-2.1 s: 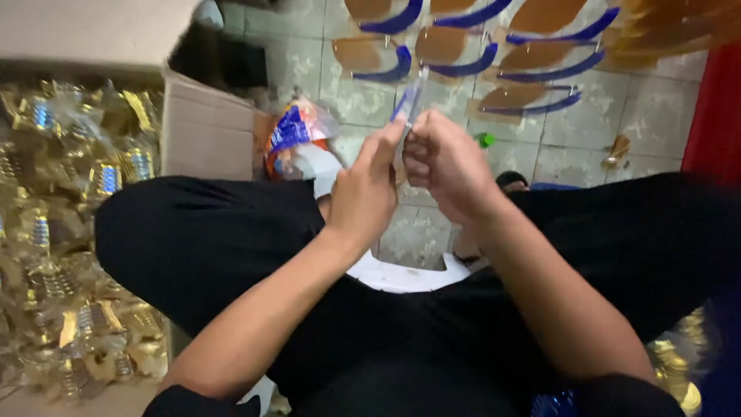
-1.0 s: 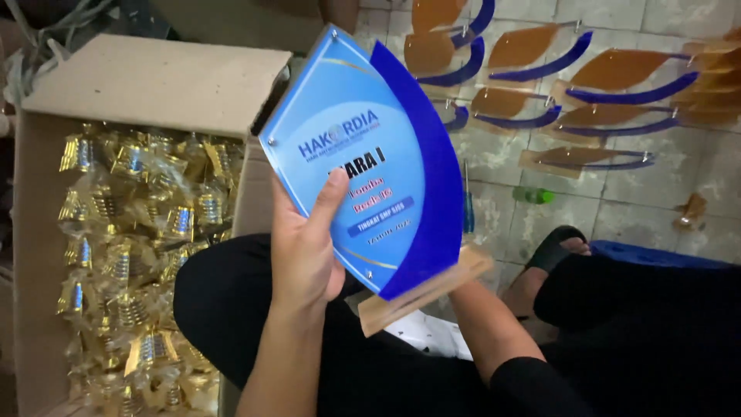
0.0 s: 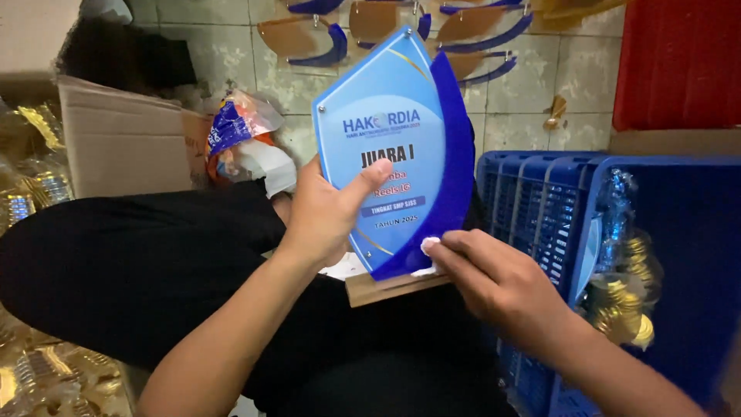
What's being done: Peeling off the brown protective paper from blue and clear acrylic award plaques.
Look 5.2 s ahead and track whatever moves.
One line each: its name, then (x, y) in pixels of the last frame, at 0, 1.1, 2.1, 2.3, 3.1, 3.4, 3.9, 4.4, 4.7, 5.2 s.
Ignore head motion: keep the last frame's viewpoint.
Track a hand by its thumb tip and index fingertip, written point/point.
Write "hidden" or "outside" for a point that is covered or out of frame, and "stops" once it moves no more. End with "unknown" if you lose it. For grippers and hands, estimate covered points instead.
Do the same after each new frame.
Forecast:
blue acrylic award plaque with base: (397, 168) (390, 163) (382, 161) (365, 162) (365, 170) (388, 167) (390, 171) (388, 162) stops
crumpled white tissue: (430, 249) (407, 272) (498, 147) (443, 152) hidden hidden hidden hidden hidden hidden
small bottle with green flip cap: (430, 110) (430, 110) (430, 110) (430, 110) (494, 137) (514, 154) (506, 200) (466, 217) (459, 214) (453, 204)
left hand: (380, 172)/(378, 157) (370, 173)/(369, 156) (367, 168)/(362, 148) (351, 164)/(347, 142) (349, 166)/(347, 146) (375, 165)/(366, 148) (376, 168)/(370, 153) (375, 161)/(368, 153) (371, 169)/(369, 150) (373, 168)/(374, 153)
right hand: (445, 266)/(427, 240) (427, 303)/(410, 267) (514, 127)/(504, 130) (459, 134)/(464, 121) (503, 122)/(479, 121) (525, 121)/(499, 119) (539, 180)/(470, 199) (466, 216)/(464, 195) (457, 208)/(465, 200) (453, 204)/(466, 199)

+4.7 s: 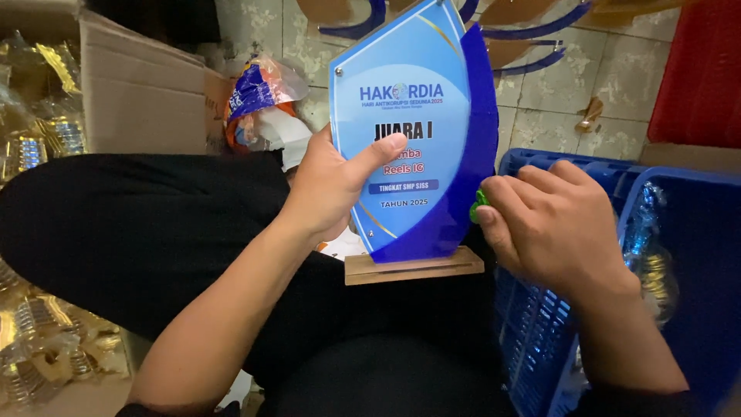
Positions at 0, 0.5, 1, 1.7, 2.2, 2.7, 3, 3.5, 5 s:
blue acrylic award plaque with base: (415, 141) (416, 143) (416, 143) (413, 141) (415, 139) (405, 140) (395, 131) (387, 129) (405, 126)
small bottle with green flip cap: (482, 207) (477, 195) (473, 193) (473, 192) (462, 194) (535, 123) (499, 99) (475, 109) (494, 101)
left hand: (394, 148)/(393, 128) (396, 147)/(398, 132) (396, 148)/(398, 133) (393, 145)/(395, 130) (394, 143)/(395, 129) (389, 140)/(384, 116) (381, 133)/(376, 105) (374, 129)/(369, 99) (386, 131)/(384, 110)
right hand: (479, 201)/(488, 194) (475, 197)/(489, 193) (471, 195)/(493, 193) (473, 196)/(486, 188) (457, 199)/(483, 198) (522, 108)/(542, 95) (487, 94)/(512, 77) (462, 109)/(477, 95) (480, 206)/(491, 192)

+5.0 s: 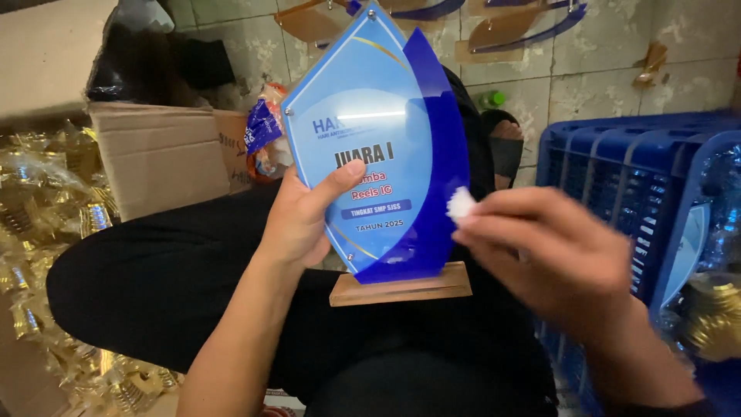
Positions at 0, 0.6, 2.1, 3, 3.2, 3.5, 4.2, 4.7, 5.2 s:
crumpled white tissue: (461, 205) (431, 197) (497, 184) (488, 189) (488, 187) (487, 190) (481, 193) (480, 192) (492, 183)
right hand: (465, 236)/(470, 223) (463, 215)/(439, 206) (472, 215)/(477, 134) (447, 224)/(464, 144) (436, 218)/(466, 137) (452, 212)/(467, 142) (433, 219)/(462, 143) (432, 241)/(461, 141) (456, 191)/(467, 153)

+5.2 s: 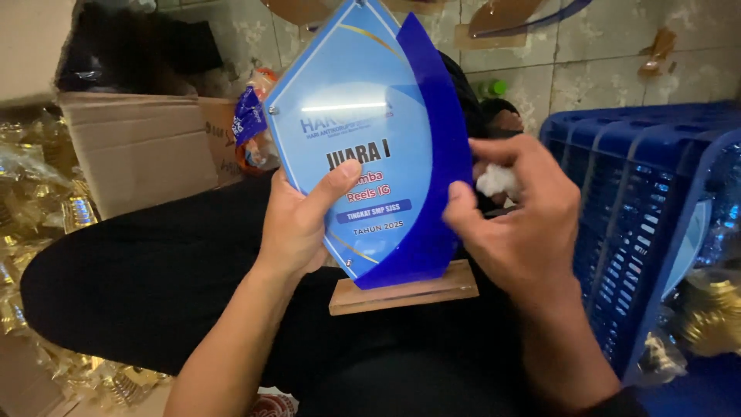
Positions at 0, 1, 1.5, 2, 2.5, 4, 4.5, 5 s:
crumpled white tissue: (497, 182) (387, 260) (446, 172) (449, 187) (542, 132) hidden hidden hidden
right hand: (459, 190)/(472, 148) (416, 304)/(396, 276) (466, 187)/(438, 181) (463, 198)/(441, 199) (542, 133)/(560, 142) (457, 234)/(443, 231) (451, 235)/(442, 234) (499, 201)/(494, 195)

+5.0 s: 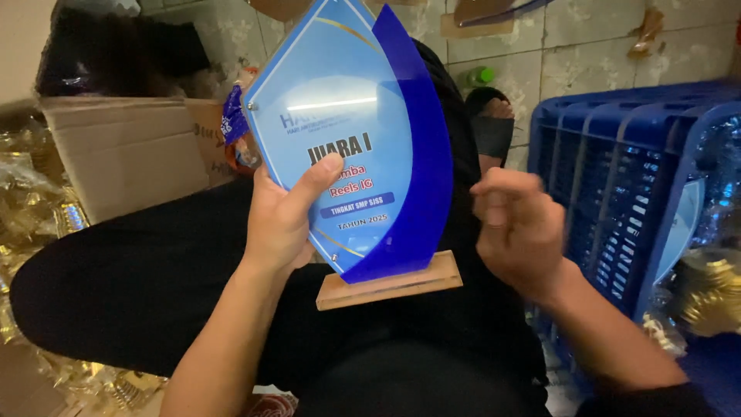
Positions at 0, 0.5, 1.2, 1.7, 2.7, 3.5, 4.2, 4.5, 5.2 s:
blue acrylic award plaque with base: (352, 151) (356, 150) (355, 149) (365, 152) (361, 150) (364, 155) (353, 157) (363, 173) (350, 184)
crumpled white tissue: hidden hidden hidden (506, 193) (444, 110) (359, 275) (388, 258) (377, 77) (330, 230)
left hand: (333, 167)/(329, 139) (335, 165)/(336, 142) (335, 167)/(334, 139) (340, 169)/(341, 145) (339, 167)/(341, 140) (338, 175)/(342, 152) (329, 174)/(335, 154) (335, 179)/(345, 156) (220, 155)/(311, 112)
right hand: (488, 191)/(482, 185) (440, 227)/(418, 210) (442, 229)/(418, 214) (503, 177)/(492, 135) (467, 127)/(448, 118) (404, 304)/(375, 288) (415, 271)/(384, 280) (391, 85)/(374, 75) (367, 259)/(323, 235)

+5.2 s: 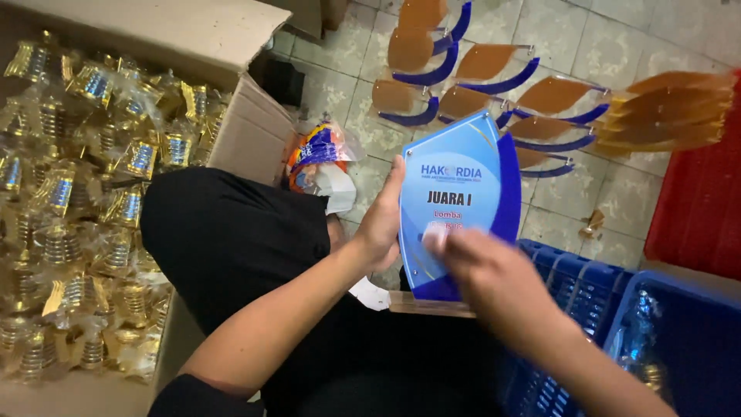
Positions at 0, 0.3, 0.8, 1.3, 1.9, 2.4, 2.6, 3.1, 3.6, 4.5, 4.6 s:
blue acrylic award plaque with base: (459, 214) (465, 213) (458, 146) (530, 166) (510, 139) (456, 101) (446, 95) (497, 154) (385, 113) (328, 56) (325, 57)
crumpled white tissue: (435, 237) (494, 168) (616, 199) (637, 174) (662, 145) (486, 160) (451, 190) hidden hidden hidden hidden
left hand: (395, 161)/(441, 164) (414, 162)/(444, 205) (379, 106)/(430, 125) (467, 110)/(492, 124) (494, 182)/(479, 193) (448, 148)/(438, 168) (441, 144)/(430, 161) (432, 195)/(434, 184) (237, 77)/(188, 25) (166, 112)/(140, 66) (164, 116)/(141, 70)
right hand: (453, 266)/(430, 239) (499, 174)/(490, 169) (620, 215)/(620, 198) (622, 117)/(591, 162) (649, 149)/(690, 93) (481, 182)/(460, 168) (456, 201)/(445, 199) (620, 107)/(606, 81) (420, 89)/(432, 102) (349, 3)/(355, 25) (343, 5)/(347, 20)

